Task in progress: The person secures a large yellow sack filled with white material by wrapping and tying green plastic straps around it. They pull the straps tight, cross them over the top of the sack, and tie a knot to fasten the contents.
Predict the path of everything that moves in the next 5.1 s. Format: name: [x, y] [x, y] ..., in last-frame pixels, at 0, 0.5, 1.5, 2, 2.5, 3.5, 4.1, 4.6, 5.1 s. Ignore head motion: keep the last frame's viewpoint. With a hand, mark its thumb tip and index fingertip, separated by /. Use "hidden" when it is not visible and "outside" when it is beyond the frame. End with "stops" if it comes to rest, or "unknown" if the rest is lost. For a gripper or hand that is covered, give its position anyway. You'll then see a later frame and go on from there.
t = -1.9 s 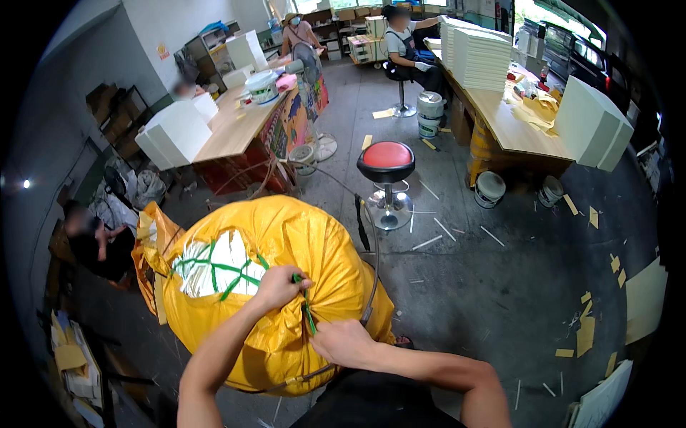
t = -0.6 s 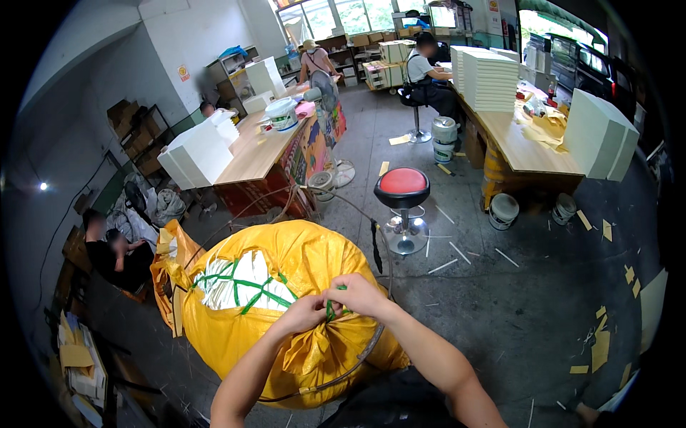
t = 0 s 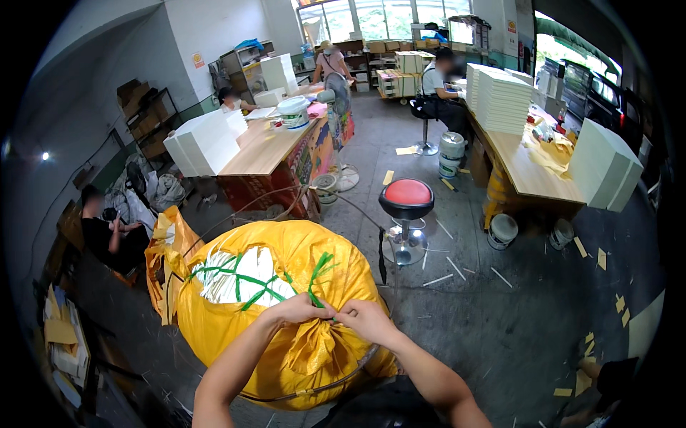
large yellow sack of white paper strips: [281, 310] [279, 311] [280, 311] [284, 309] [285, 306] [288, 297] stops
green plastic strap: [313, 296] [327, 300] [319, 321] [316, 304] [270, 279] stops
round metal wire frame: [289, 291] [289, 291] [289, 291] [289, 291] [284, 293] [270, 291] [272, 266] [256, 247] [237, 237]
left hand: [332, 313]/[333, 316] [335, 322]/[337, 317] [328, 322]/[321, 317] [331, 310]/[325, 307] [282, 322]/[277, 314] [174, 298]/[170, 297] [182, 263]/[191, 269] [161, 253]/[162, 264] [140, 249]/[145, 260]
right hand: [339, 318]/[342, 315] [337, 323]/[336, 320] [337, 316]/[333, 313] [339, 312]/[344, 306] [386, 331]/[389, 321] [407, 317]/[404, 316] [403, 233]/[405, 248] [362, 169]/[366, 187] [375, 150]/[382, 166]

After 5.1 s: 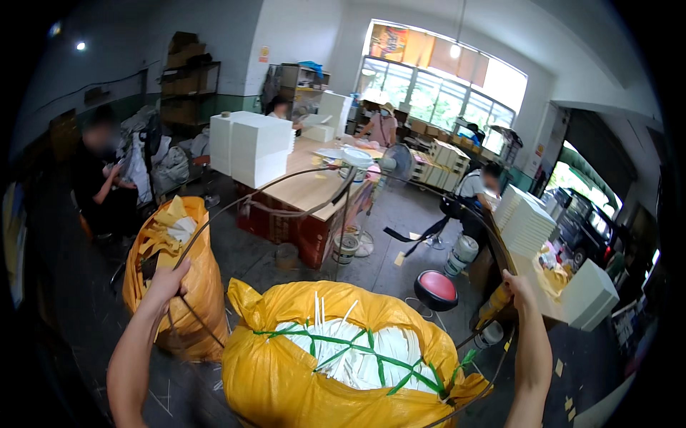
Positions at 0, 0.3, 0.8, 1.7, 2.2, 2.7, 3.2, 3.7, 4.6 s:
round metal wire frame: [343, 300] [322, 290] [242, 293] outside hidden hidden [86, 396] [76, 381] [77, 393]
left hand: [186, 259]/[187, 277] [163, 257]/[159, 280] [113, 343]/[122, 366] unknown
right hand: [504, 268]/[507, 283] [478, 232]/[485, 247] [415, 181]/[426, 192] [546, 142]/[554, 167] [525, 93]/[528, 134] [76, 148]/[117, 176] [59, 191]/[77, 195] [19, 249]/[29, 233] [32, 281]/[39, 266]

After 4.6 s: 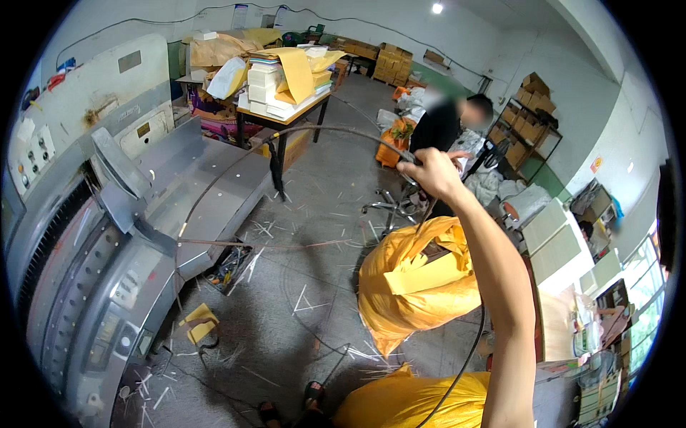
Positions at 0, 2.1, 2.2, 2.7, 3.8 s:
large yellow sack of white paper strips: [416, 404] [416, 404] [416, 404] outside outside
round metal wire frame: [327, 284] [383, 381] [383, 381] hidden hidden
left hand: outside [366, 366]/[372, 363] [360, 392]/[363, 389] [492, 391]/[509, 389] [469, 383]/[461, 377]
right hand: [402, 169]/[420, 170] outside outside unknown

